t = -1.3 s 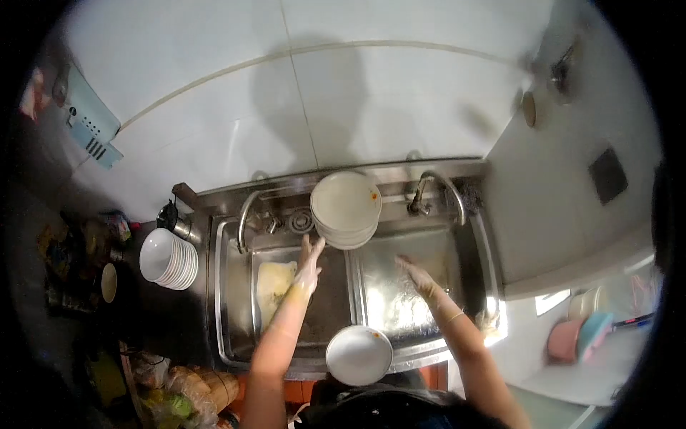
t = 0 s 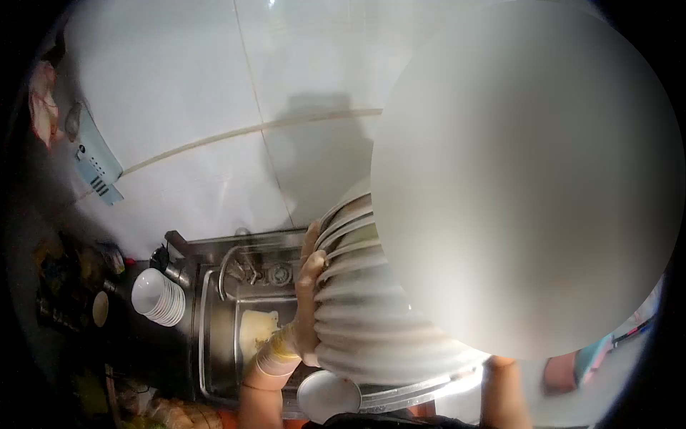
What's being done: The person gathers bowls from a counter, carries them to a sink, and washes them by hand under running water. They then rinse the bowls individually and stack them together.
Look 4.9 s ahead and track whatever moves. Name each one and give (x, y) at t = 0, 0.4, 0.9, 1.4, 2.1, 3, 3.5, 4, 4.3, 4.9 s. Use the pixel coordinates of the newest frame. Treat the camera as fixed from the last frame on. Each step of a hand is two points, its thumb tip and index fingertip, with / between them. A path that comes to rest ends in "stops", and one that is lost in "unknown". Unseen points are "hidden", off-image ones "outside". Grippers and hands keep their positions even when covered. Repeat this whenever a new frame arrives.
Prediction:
stack of wide white bowls: (413, 281) (448, 278) (465, 274) (472, 284) (332, 364) (323, 409) (320, 414) (314, 420) (295, 424) (295, 424)
left hand: (361, 338)/(322, 244) (395, 348)/(363, 241) (412, 356)/(394, 258) (416, 377)/(403, 260) (295, 402)/(282, 322) (296, 416)/(311, 399) (295, 412)/(303, 401) (281, 414)/(301, 403) (238, 391)/(252, 379) (131, 301)/(144, 294)
right hand: (472, 318)/(474, 290) (502, 297)/(512, 265) (507, 293)/(523, 258) (514, 300)/(537, 259) (391, 407)/(422, 323) (353, 420)/(359, 395) (350, 416)/(355, 388) (356, 411)/(361, 386) (307, 394)/(308, 368) (171, 288)/(180, 292)

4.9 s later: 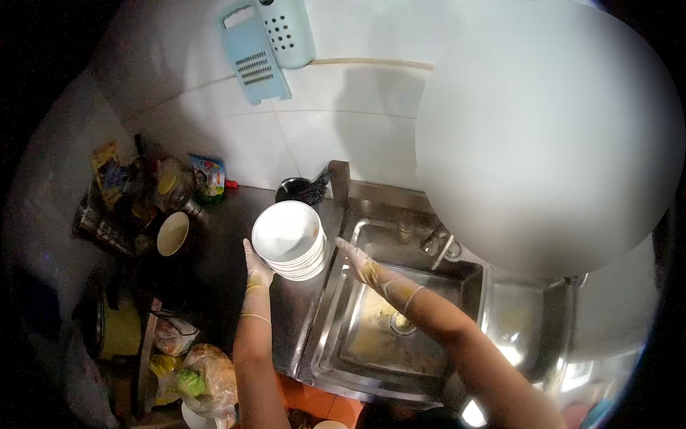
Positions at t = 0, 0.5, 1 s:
stack of small white bowls: (290, 239) (298, 264) (431, 367)
left hand: (245, 241)/(265, 233) (267, 264)/(278, 254) unknown
right hand: (340, 239)/(336, 243) (333, 241)/(318, 250) (526, 347)/(480, 334)

